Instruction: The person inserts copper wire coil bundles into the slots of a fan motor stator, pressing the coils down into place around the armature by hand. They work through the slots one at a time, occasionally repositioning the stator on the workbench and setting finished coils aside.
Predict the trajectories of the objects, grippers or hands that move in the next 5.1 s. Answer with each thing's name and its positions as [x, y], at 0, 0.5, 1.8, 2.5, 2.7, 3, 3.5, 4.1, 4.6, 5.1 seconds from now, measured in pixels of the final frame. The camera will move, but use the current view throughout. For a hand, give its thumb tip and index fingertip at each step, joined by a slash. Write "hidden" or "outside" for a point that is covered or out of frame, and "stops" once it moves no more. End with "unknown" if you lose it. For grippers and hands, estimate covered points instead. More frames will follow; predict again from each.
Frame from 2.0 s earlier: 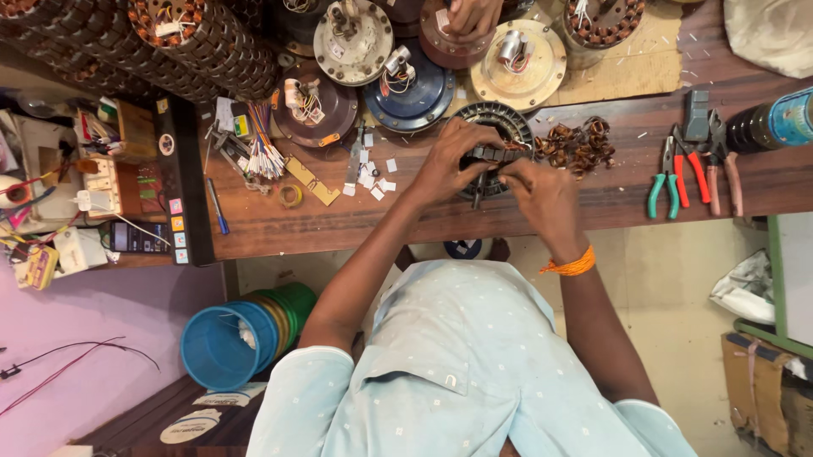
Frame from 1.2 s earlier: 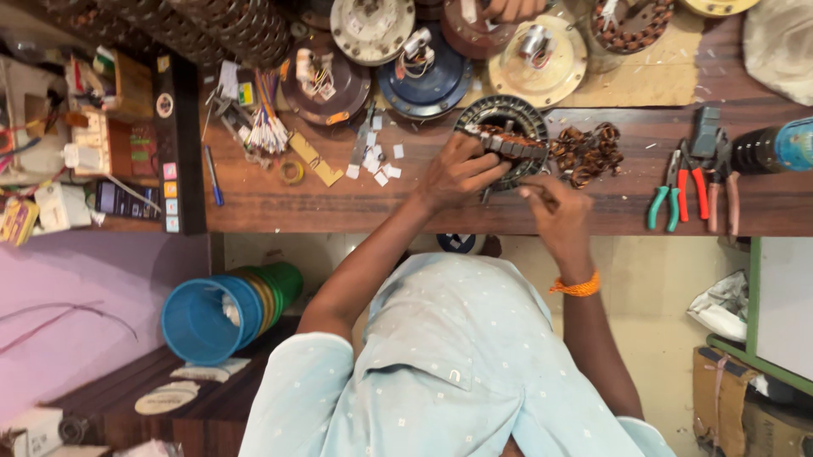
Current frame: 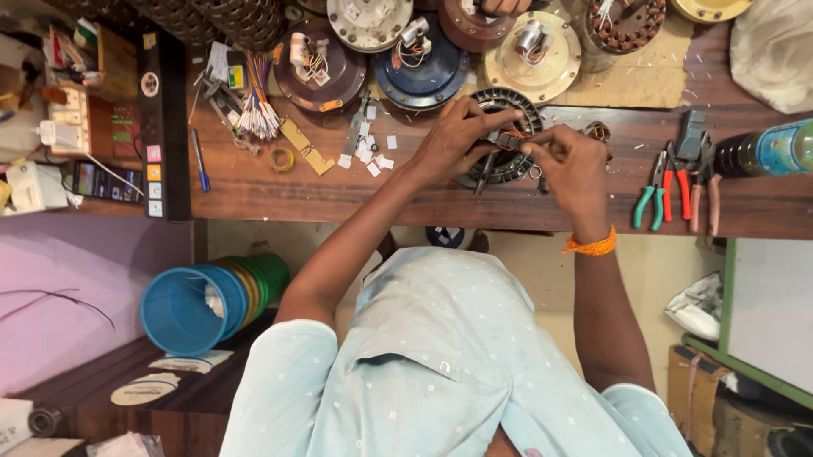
left hand: [497, 153]/[517, 114] [496, 162]/[516, 147] [501, 150]/[496, 155] [504, 155]/[516, 107] [506, 155]/[515, 120] [497, 155]/[515, 114] [485, 156]/[500, 147] [488, 180]/[504, 173] [499, 164]/[498, 157] [510, 149]/[508, 153]
right hand: [526, 147]/[534, 142] [503, 168]/[504, 165] [520, 114]/[522, 112] [529, 159]/[534, 154] [519, 162]/[522, 159] [519, 164]/[520, 156] [498, 161]/[500, 154] [499, 188]/[502, 183] [520, 147]/[524, 142] [526, 113]/[527, 109]

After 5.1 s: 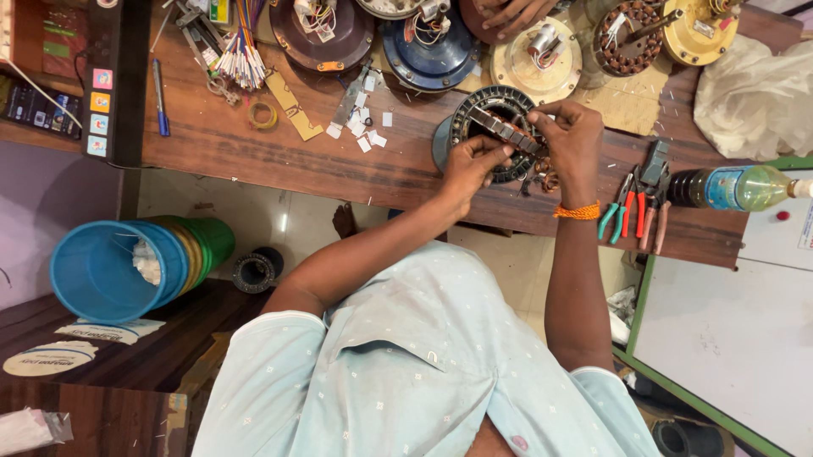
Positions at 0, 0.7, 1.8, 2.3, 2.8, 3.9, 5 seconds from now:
fan stator with shaft and copper windings: [503, 131] [510, 143] stops
left hand: [509, 148]/[505, 151] [501, 156]/[533, 108] [499, 162]/[521, 140] [480, 184]/[495, 172] [501, 162]/[496, 165] [490, 164]/[549, 108] [487, 175]/[498, 165]
right hand: [531, 115]/[533, 112] [554, 158]/[554, 155] [505, 187]/[507, 182] [483, 196]/[488, 190] [533, 131]/[534, 130] [519, 168]/[527, 167] [485, 187]/[490, 181]

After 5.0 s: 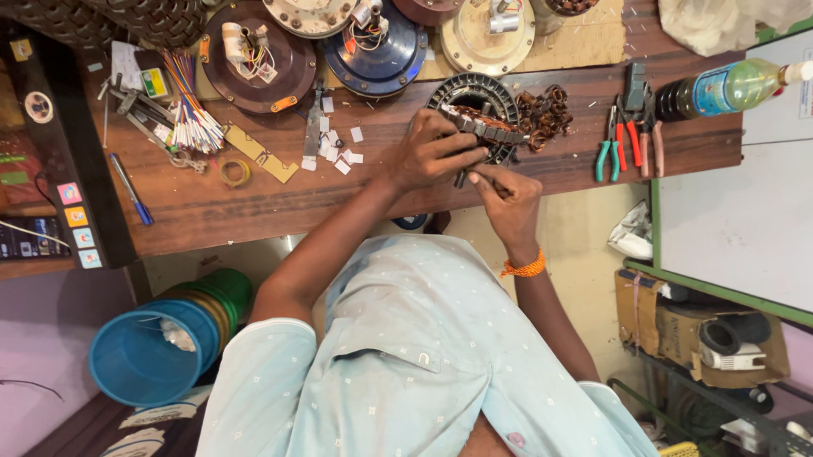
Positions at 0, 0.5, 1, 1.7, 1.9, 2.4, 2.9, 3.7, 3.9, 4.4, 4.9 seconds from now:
fan stator with shaft and copper windings: [481, 126] [474, 120] [486, 130] [484, 134] [485, 134] [476, 130] [474, 125] [465, 123] [474, 127] [466, 125] [484, 131]
left hand: [472, 162]/[481, 150] [479, 140]/[469, 140] [482, 146]/[507, 99] [477, 147]/[504, 116] [472, 148]/[508, 114] [463, 141]/[487, 111] [458, 136]/[478, 107] [453, 172]/[464, 155] [469, 164]/[468, 156] [468, 146]/[461, 145] [479, 152]/[498, 105]
right hand: [474, 174]/[477, 166] [498, 108]/[500, 103] [515, 114]/[514, 113] [500, 158]/[503, 152] [491, 157]/[491, 152] [469, 161]/[470, 154] [461, 162]/[464, 158] [494, 173]/[500, 161] [501, 157]/[506, 150] [487, 106]/[491, 100] [518, 113]/[517, 109]

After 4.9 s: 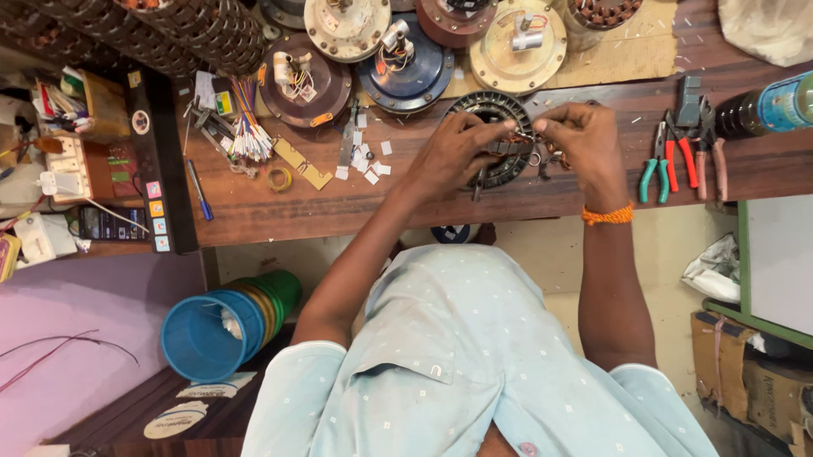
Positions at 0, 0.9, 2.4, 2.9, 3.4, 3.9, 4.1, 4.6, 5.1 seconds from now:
fan stator with shaft and copper windings: [498, 145] [496, 146] [497, 145] [497, 148] [497, 144] [489, 139] [486, 136] [481, 141] [479, 135]
left hand: [495, 166]/[508, 119] [486, 164]/[508, 125] [498, 160]/[512, 107] [493, 165]/[516, 135] [482, 153]/[508, 120] [478, 146]/[492, 121] [474, 146]/[487, 119] [466, 150]/[479, 123] [454, 147]/[480, 121]
right hand: [537, 128]/[538, 124] [488, 175]/[489, 170] [528, 132]/[532, 131] [505, 169]/[510, 165] [492, 165]/[494, 161] [485, 162]/[487, 153] [482, 164]/[482, 151] [467, 171]/[465, 160] [465, 172]/[463, 164]

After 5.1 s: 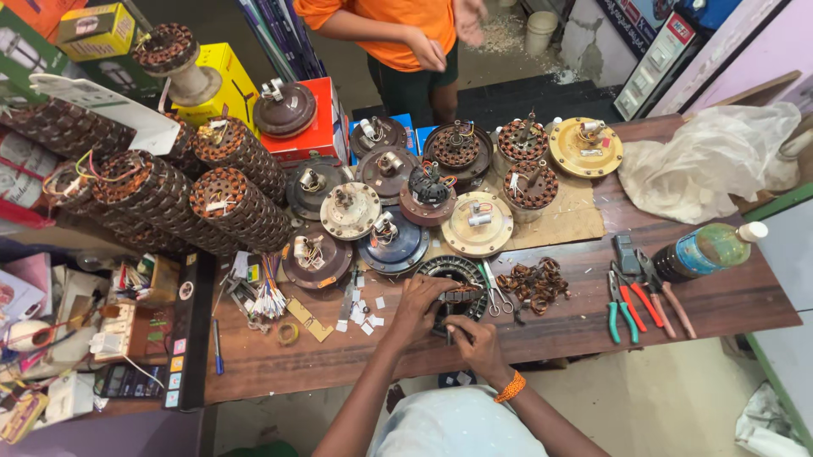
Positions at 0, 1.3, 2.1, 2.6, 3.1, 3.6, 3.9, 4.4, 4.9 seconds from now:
left hand: [438, 305]/[454, 284] [440, 300]/[458, 280] [443, 302]/[463, 282] [423, 336]/[420, 310] [436, 375]/[437, 360] [431, 384]/[432, 367] [435, 376]/[436, 364] [426, 369]/[428, 353] [424, 382]/[431, 364]
right hand: [450, 326]/[448, 319] [456, 326]/[454, 319] [461, 338]/[459, 331] [564, 182]/[521, 169] [538, 79]/[493, 84] [504, 193]/[488, 197] [509, 285]/[500, 285] [500, 318]/[511, 303] [485, 319]/[493, 304]

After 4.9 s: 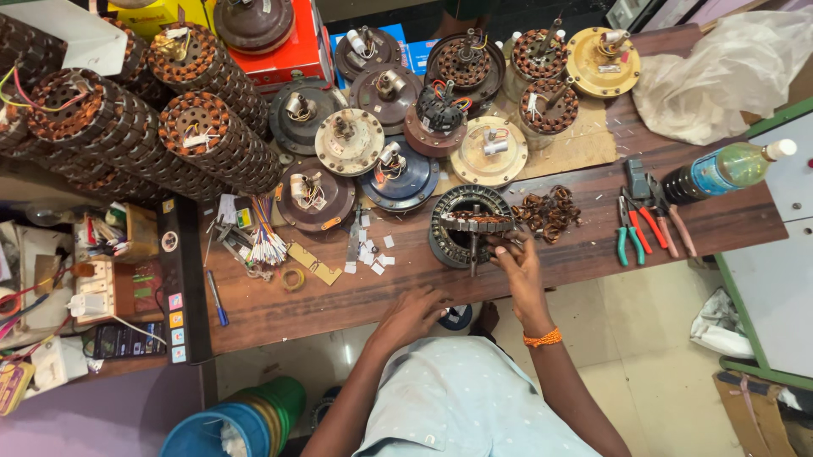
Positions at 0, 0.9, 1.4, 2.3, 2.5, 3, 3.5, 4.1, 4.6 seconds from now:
left hand: [440, 314]/[445, 297] [451, 307]/[458, 288] [452, 309]/[458, 290] [462, 312]/[467, 294] [465, 310]/[469, 295] [470, 303]/[478, 287] [478, 323]/[484, 306] [466, 297]/[470, 281] [467, 304]/[470, 290]
right hand: [499, 249]/[506, 234] [488, 241]/[490, 234] [485, 242]/[490, 240] [491, 244]/[489, 226] [485, 247]/[483, 227] [540, 220]/[534, 215] [627, 44]/[594, 30] [516, 268]/[509, 257] [495, 253]/[483, 237]

